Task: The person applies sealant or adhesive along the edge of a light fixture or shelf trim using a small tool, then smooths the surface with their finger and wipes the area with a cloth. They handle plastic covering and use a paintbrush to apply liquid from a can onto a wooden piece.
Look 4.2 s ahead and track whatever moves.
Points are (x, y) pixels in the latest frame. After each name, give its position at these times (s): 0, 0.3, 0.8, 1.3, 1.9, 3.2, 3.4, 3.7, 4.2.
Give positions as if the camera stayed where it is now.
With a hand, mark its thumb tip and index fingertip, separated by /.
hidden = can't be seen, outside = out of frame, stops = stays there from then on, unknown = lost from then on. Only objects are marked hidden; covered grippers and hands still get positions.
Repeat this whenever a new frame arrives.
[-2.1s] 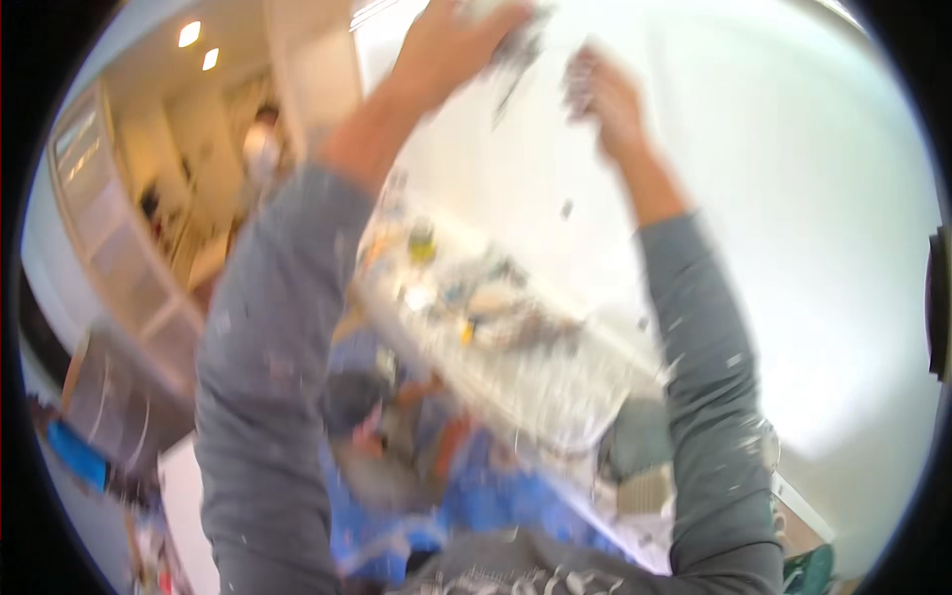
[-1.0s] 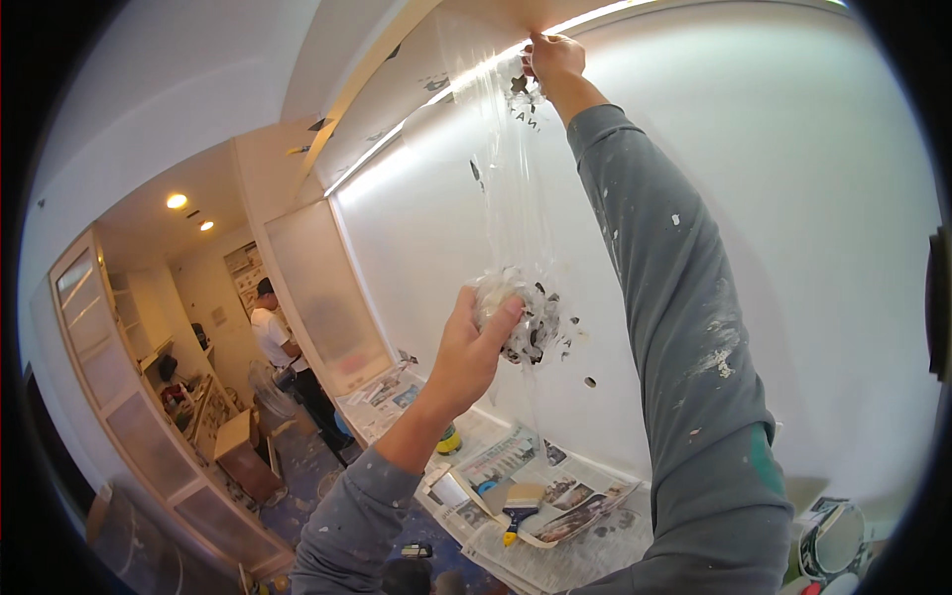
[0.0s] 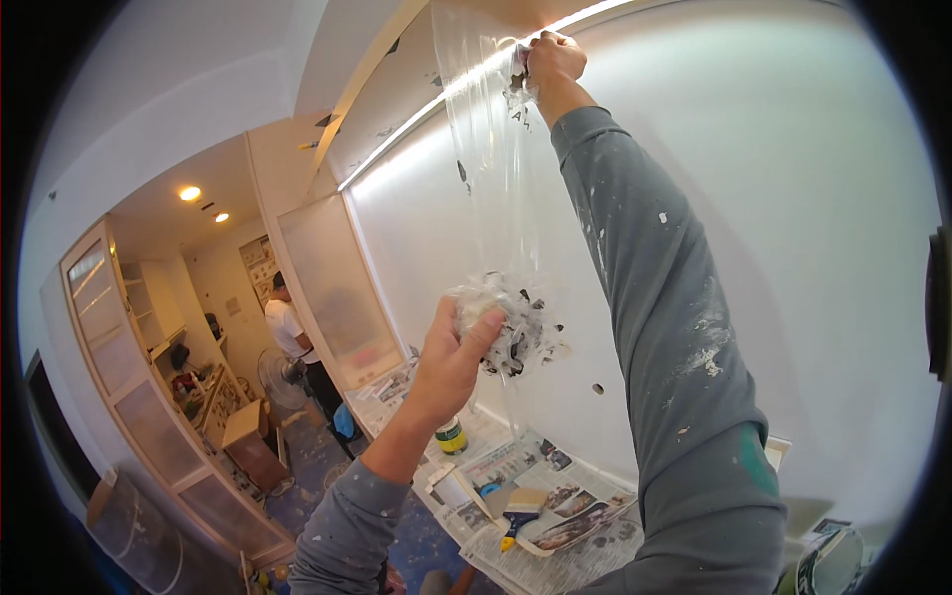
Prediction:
clear plastic protective film with black print: (503, 312) (489, 317) (495, 316) (485, 316) (496, 324) (521, 352) (519, 356) (507, 373) (514, 388)
left hand: (494, 312)/(494, 300) (470, 320)/(472, 300) (478, 317)/(478, 305) (466, 318)/(467, 303) (492, 329)/(482, 307) (542, 366)/(513, 333) (536, 377)/(510, 349) (525, 400)/(498, 373) (523, 411)/(499, 383)
right hand: (545, 32)/(542, 36) (552, 37)/(546, 39) (548, 29)/(545, 30) (553, 44)/(543, 44) (534, 39)/(531, 45) (519, 43)/(514, 46) (519, 50)/(515, 57) (520, 58)/(514, 65) (518, 35)/(518, 46)

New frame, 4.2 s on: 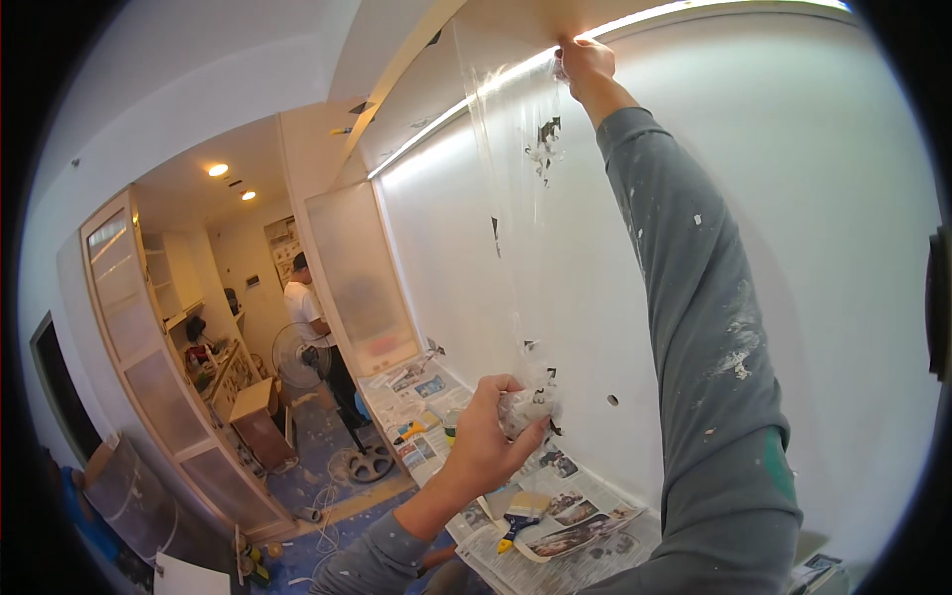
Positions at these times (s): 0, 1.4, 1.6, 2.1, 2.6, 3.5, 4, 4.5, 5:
clear plastic protective film with black print: (531, 396) (508, 394) (503, 394) (501, 396) (494, 397) (546, 415) (529, 458) (521, 507) (435, 475)
left hand: (538, 421)/(517, 390) (513, 420)/(494, 387) (505, 423)/(487, 389) (504, 423)/(485, 389) (500, 420)/(479, 388) (556, 441)/(537, 410) (543, 484)/(524, 459) (524, 531)/(507, 502) (409, 497)/(399, 480)
right hand: (561, 37)/(560, 48) (570, 35)/(569, 42) (573, 44)/(569, 47) (576, 34)/(575, 39) (585, 63)/(576, 63) (524, 81)/(517, 97) (502, 166)/(496, 183) (502, 214)/(508, 225) (537, 227)/(533, 206)

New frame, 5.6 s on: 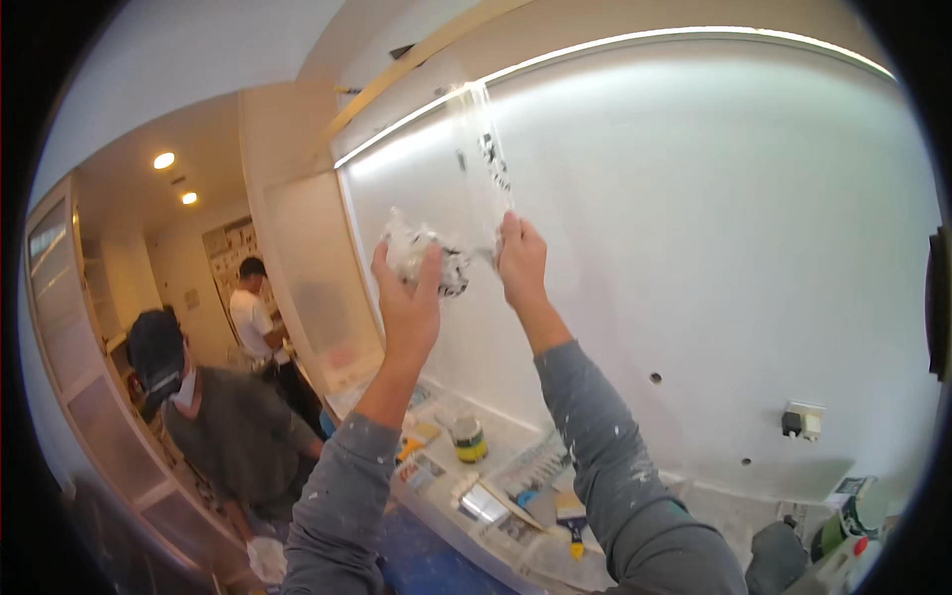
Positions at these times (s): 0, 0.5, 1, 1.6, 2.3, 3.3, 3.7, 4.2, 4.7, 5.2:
clear plastic protective film with black print: (434, 256) (501, 191) (482, 237) (444, 315) (427, 316) (408, 316) (406, 319) stops
left hand: (439, 254)/(402, 240) (505, 199)/(489, 180) (494, 236)/(497, 224) (438, 313)/(441, 306) (417, 316)/(418, 308) (396, 314)/(399, 306) (393, 315)/(396, 310) (397, 319)/(400, 312) stops
right hand: (510, 214)/(498, 233) (571, 209)/(559, 215) (451, 141)/(437, 112) (448, 150)/(461, 155) (497, 78)/(498, 85) (463, 80)/(469, 86) (475, 89)/(483, 96) (479, 83)/(484, 84) stops

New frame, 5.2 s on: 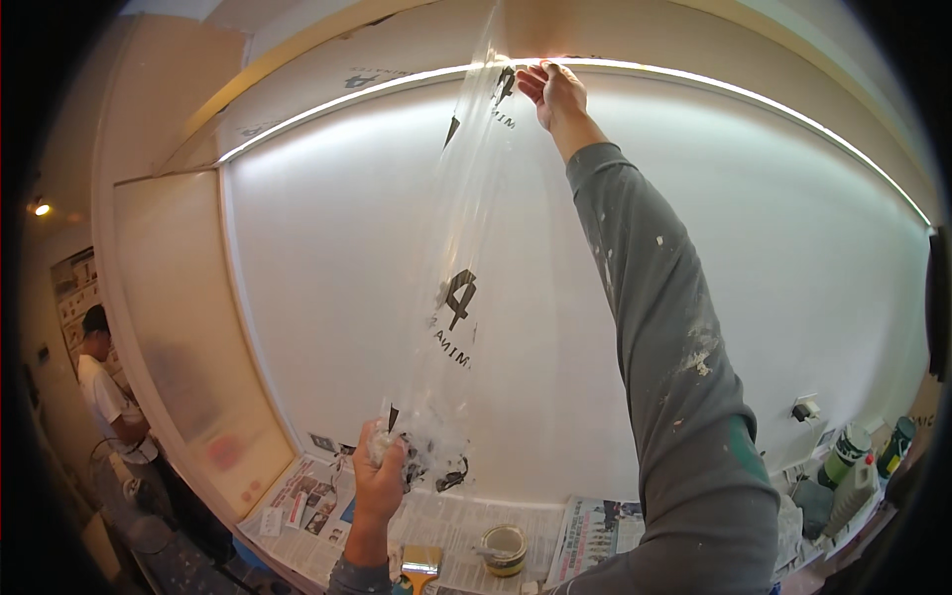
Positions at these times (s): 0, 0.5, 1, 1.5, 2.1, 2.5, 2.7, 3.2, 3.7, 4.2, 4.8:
clear plastic protective film with black print: (424, 442) (422, 452) (423, 455) (425, 458) (432, 455) stops
left hand: (398, 442)/(398, 428) (399, 452)/(397, 441) (402, 456)/(401, 446) (406, 457)/(404, 446) (414, 455)/(413, 447) unknown
right hand: (546, 60)/(538, 61) (527, 94)/(520, 96) (542, 54)/(551, 68) (544, 57)/(548, 70) (550, 61)/(561, 69) (562, 51)/(559, 65) (567, 66)/(565, 75) (566, 63)/(563, 70) (557, 65)/(553, 71) (560, 56)/(555, 58) (577, 76)/(572, 77)

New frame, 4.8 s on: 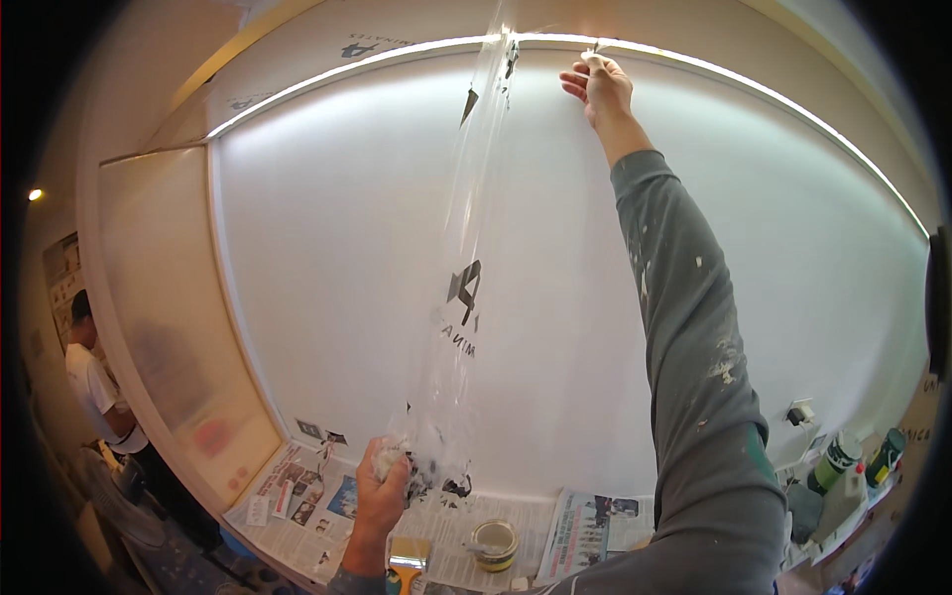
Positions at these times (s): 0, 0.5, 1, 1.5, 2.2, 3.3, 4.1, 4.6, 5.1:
clear plastic protective film with black print: (424, 457) (434, 456) (434, 457) (427, 464) (429, 468) (432, 463) (429, 477) (436, 462) (397, 481)
left hand: (404, 459)/(404, 447) (415, 460)/(415, 450) (416, 463)/(415, 453) (410, 469)/(407, 456) (419, 468)/(418, 459) (419, 467)/(417, 457) (414, 478)/(413, 468) (447, 486)/(427, 445) (382, 459)/(372, 447)
right hand: (588, 56)/(582, 57) (598, 34)/(593, 39) (593, 40)/(589, 48) (593, 41)/(588, 43) (583, 38)/(575, 40) (604, 36)/(593, 45) (633, 137)/(621, 149) (454, 459)/(443, 444) (438, 524)/(429, 511)

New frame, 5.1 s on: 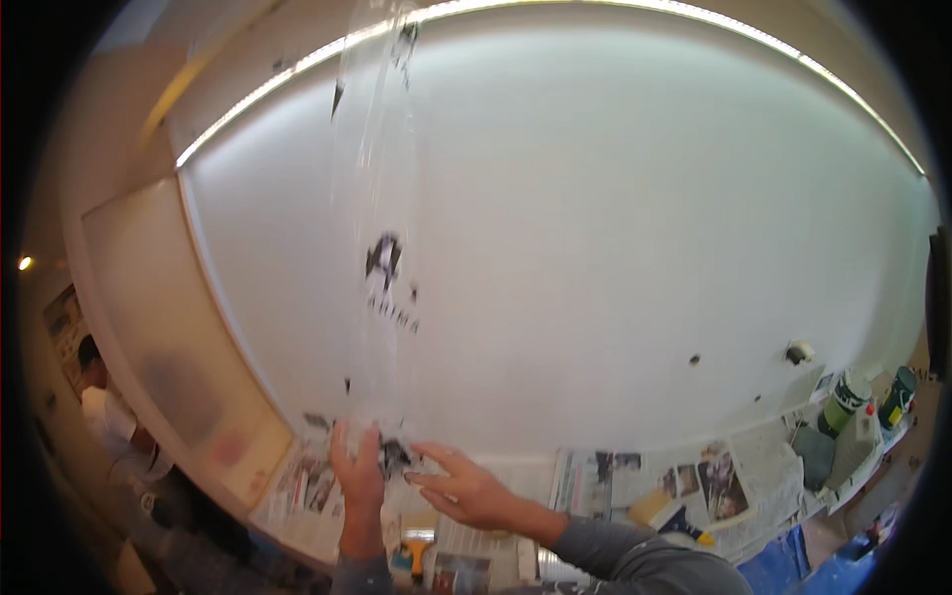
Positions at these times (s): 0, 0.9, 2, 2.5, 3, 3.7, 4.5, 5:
clear plastic protective film with black print: (390, 449) (378, 444) (492, 384) (492, 378) (509, 380) (506, 385) (509, 394) (520, 389)
left hand: (373, 428)/(364, 418) (383, 467)/(381, 423) outside outside outside outside outside outside/(576, 0)
right hand: (427, 488)/(417, 475) (401, 415)/(392, 418) (485, 379)/(484, 361) (485, 375)/(484, 357) (505, 373)/(504, 356) (503, 378)/(502, 361) (507, 385)/(506, 368) (518, 379)/(515, 363)

